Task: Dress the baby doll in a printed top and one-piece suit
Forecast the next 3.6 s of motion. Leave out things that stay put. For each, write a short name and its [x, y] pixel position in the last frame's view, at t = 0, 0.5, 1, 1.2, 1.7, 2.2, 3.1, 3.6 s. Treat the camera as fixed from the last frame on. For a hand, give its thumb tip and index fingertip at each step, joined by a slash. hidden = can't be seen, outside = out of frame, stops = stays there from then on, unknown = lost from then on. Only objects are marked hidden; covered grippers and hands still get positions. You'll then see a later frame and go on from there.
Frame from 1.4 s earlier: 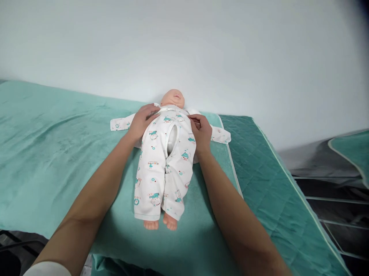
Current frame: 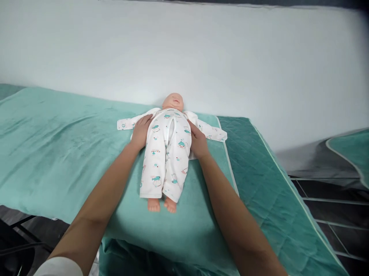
left hand: [153, 128]/[157, 119] [147, 126]/[151, 124] [153, 139]/[154, 141] [150, 126]/[149, 135] [152, 126]/[150, 131] [150, 128]/[148, 135] unknown
right hand: [187, 130]/[185, 120] [192, 136]/[190, 130] [187, 142]/[186, 142] [189, 137]/[190, 136] [182, 139]/[186, 130] [192, 134]/[192, 140] [170, 163]/[167, 150] [172, 167]/[170, 159]

